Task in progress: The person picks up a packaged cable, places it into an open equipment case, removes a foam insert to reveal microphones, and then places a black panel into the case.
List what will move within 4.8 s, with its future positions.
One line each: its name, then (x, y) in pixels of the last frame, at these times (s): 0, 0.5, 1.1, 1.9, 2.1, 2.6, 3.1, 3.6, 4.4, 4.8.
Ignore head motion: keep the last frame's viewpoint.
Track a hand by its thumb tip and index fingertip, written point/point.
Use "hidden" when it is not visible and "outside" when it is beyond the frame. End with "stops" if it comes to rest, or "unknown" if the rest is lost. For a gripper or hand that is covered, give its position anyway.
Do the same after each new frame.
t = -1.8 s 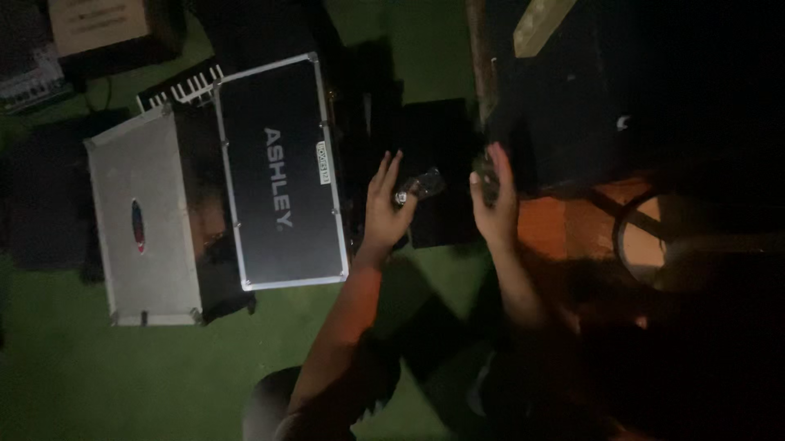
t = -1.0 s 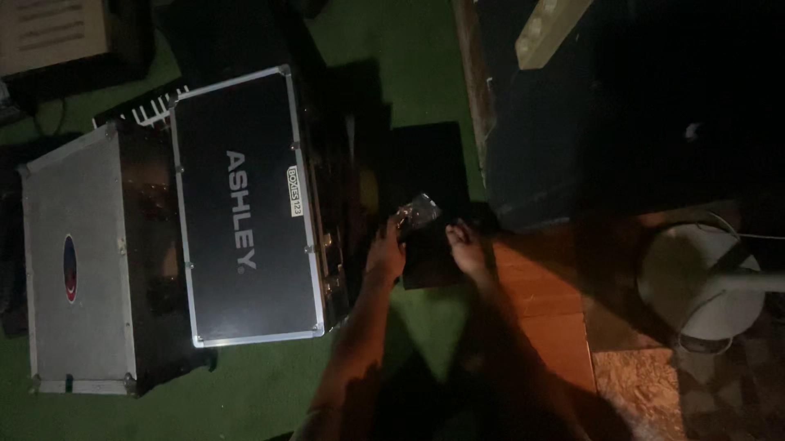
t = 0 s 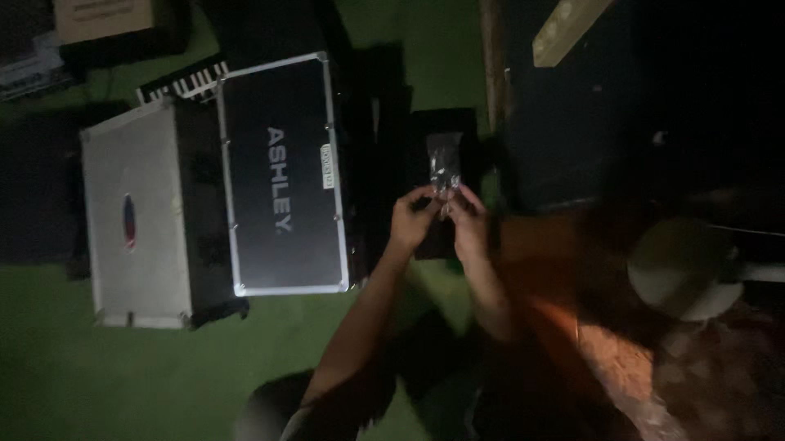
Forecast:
left hand: (440, 199)/(436, 190) (476, 169)/(488, 137) unknown
right hand: (450, 195)/(455, 183) (561, 130)/(528, 102) unknown

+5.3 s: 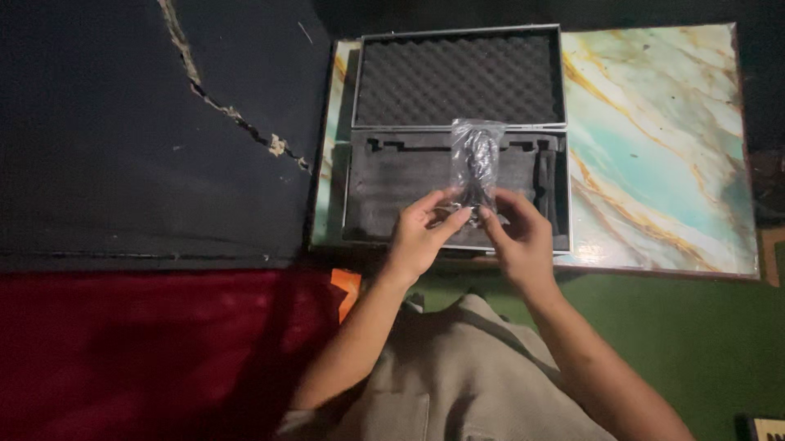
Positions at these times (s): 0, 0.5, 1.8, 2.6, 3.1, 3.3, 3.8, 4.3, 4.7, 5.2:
black cable in clear plastic bag: (476, 172) (490, 166) (471, 148) (487, 155) (551, 168) (585, 182) (641, 204) (615, 213) (600, 227) (625, 218)
left hand: (465, 215)/(463, 191) (479, 206)/(477, 185) (460, 182)/(457, 163) (473, 184)/(468, 162) (535, 196)/(533, 181) (573, 206)/(570, 193) (627, 219)/(625, 205) (608, 222)/(606, 204) (597, 221)/(597, 213) (620, 215)/(619, 199)
right hand: (483, 214)/(487, 193) (493, 204)/(499, 183) (469, 179)/(477, 159) (486, 183)/(494, 166) (551, 197)/(558, 181) (588, 208)/(595, 195) (642, 226)/(651, 216) (615, 232)/(624, 225) (603, 240)/(613, 231) (630, 220)/(651, 208)

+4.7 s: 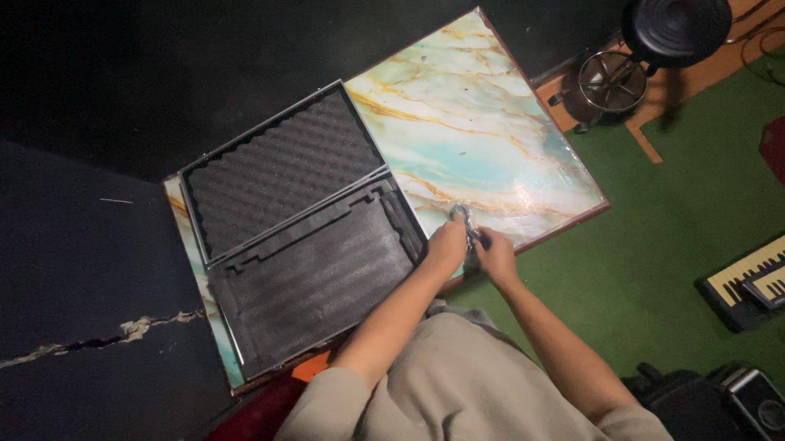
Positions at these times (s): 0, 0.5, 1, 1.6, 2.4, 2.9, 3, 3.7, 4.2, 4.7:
dark grey foam tray insert: (316, 277) (316, 277) (316, 277) (322, 275) (323, 276) (319, 278) (315, 276) (265, 250) (280, 234) (336, 191)
left hand: (459, 230)/(457, 222) (457, 233)/(450, 218) (295, 276)/(282, 265) (244, 313)/(216, 308) (234, 321)/(223, 306) (234, 322)/(222, 303) (230, 322)/(217, 306) (144, 317)/(122, 305) (164, 301)/(142, 291) (211, 227)/(188, 206)
right hand: (474, 241)/(478, 229) (468, 231)/(478, 212) (385, 251)/(384, 229) (396, 247)/(405, 237) (402, 249)/(393, 229) (403, 251)/(390, 230) (400, 245)/(390, 228) (380, 203)/(367, 185) (399, 196)/(384, 174) (461, 185)/(456, 157)

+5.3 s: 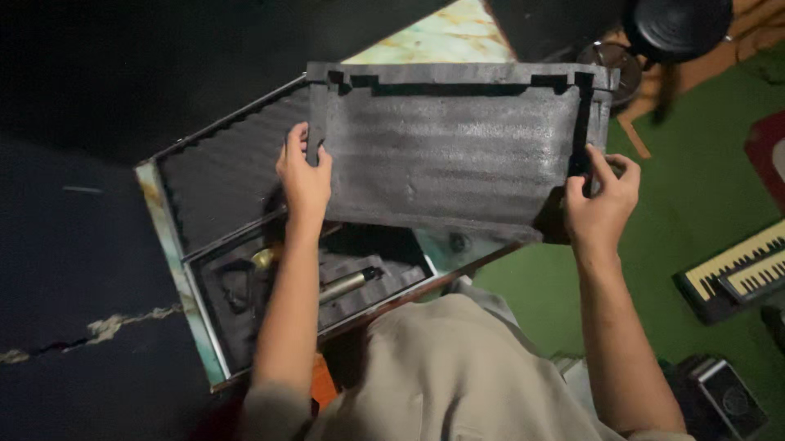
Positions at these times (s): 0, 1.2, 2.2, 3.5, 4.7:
black cable in clear plastic bag: (457, 243) (457, 243) (457, 243) (457, 243) (452, 213)
dark grey foam tray insert: (454, 149) (516, 170) stops
left hand: (321, 149)/(305, 123) (464, 94)/(472, 71) (462, 104)/(470, 88) (416, 218)/(418, 198) (431, 215)/(438, 196)
right hand: (580, 178)/(591, 147) (563, 238)/(584, 229) (562, 236)/(583, 224) (476, 221)/(486, 192) (461, 231)/(457, 211)

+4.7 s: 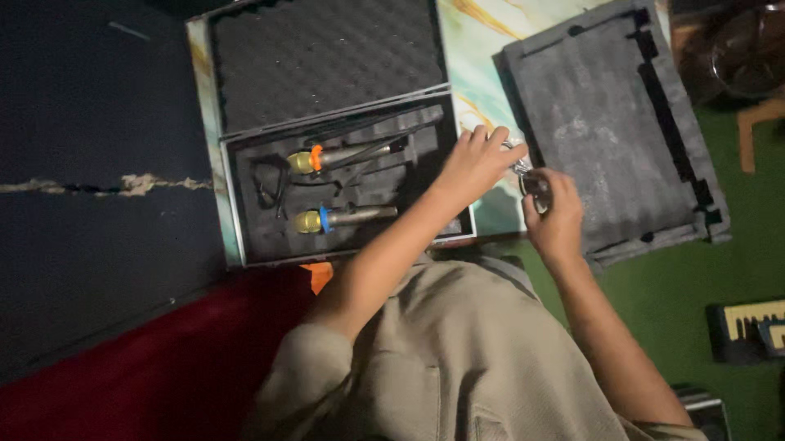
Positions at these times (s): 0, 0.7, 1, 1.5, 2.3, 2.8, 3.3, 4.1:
black cable in clear plastic bag: (526, 174) (372, 186) (346, 178) (339, 171) (348, 169) (379, 179) (372, 183) (383, 182)
left hand: (501, 169)/(518, 150) (347, 201)/(336, 174) (326, 202)/(313, 176) (323, 190)/(313, 165) (329, 185)/(323, 161) (363, 196)/(358, 177) (358, 200)/(361, 178) (357, 192)/(361, 193)
right hand: (530, 197)/(536, 174) (392, 206)/(381, 176) (373, 207)/(357, 175) (364, 206)/(342, 169) (375, 188)/(363, 154) (401, 190)/(394, 172) (400, 191)/(382, 176) (419, 194)/(410, 179)

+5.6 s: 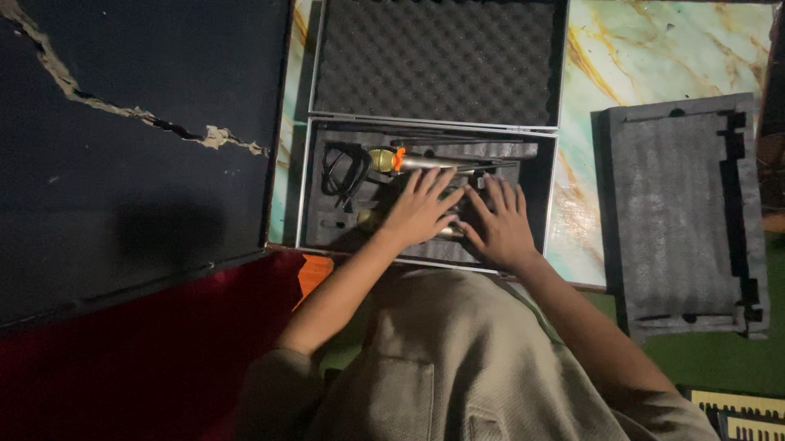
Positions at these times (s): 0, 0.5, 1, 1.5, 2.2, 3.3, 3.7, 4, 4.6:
dark grey foam tray insert: (684, 214) (684, 214) (684, 214) (684, 214) (684, 214) (670, 224) (664, 222) (681, 205) (715, 195)
left hand: (454, 219)/(461, 188) (449, 216)/(445, 173) (508, 206)/(516, 173) (675, 245)/(712, 213) outside (661, 237)/(660, 203) (653, 233)/(650, 202) (662, 223)/(666, 190) (691, 224)/(701, 187)
right hand: (463, 226)/(470, 186) (463, 226)/(483, 180) (546, 218)/(576, 184) (723, 300)/outside outside (773, 249)/outside (758, 252)/(784, 233) outside outside

